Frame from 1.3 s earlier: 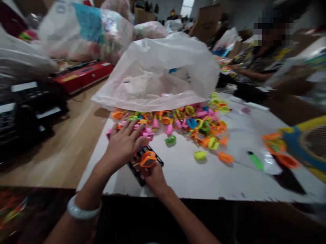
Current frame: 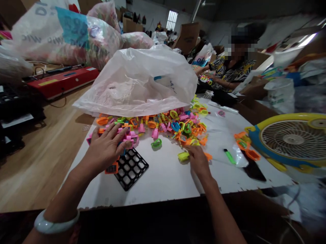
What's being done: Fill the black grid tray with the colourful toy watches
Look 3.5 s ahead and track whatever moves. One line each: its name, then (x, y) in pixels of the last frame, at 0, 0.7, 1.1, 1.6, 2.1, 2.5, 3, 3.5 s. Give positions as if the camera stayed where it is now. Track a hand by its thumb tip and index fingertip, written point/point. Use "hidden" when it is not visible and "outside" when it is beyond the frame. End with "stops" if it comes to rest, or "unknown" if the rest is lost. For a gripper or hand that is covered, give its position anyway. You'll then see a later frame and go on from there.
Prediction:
orange toy watch: hidden (179, 145) (182, 147) (187, 143) (132, 153) (125, 160) (121, 161) (121, 161)
yellow toy watch: (183, 157) (158, 159) (158, 159) (158, 159) (158, 159) (158, 159) (162, 163) (161, 155)
yellow toy watch: (195, 143) (199, 156) (198, 156) (196, 156) stops
left hand: (127, 141)/(128, 129) (113, 180)/(91, 162) (117, 168)/(113, 164) (118, 168)/(115, 163) (115, 169)/(114, 161) (116, 169)/(115, 161) (116, 169)/(114, 163) (117, 168)/(112, 162)
right hand: (190, 153)/(184, 148) (180, 148)/(177, 142) (187, 152)/(181, 145) (176, 149)/(180, 150) (122, 161)/(123, 163) (124, 163)/(120, 159) (165, 159)/(160, 153) (160, 149)/(158, 139)

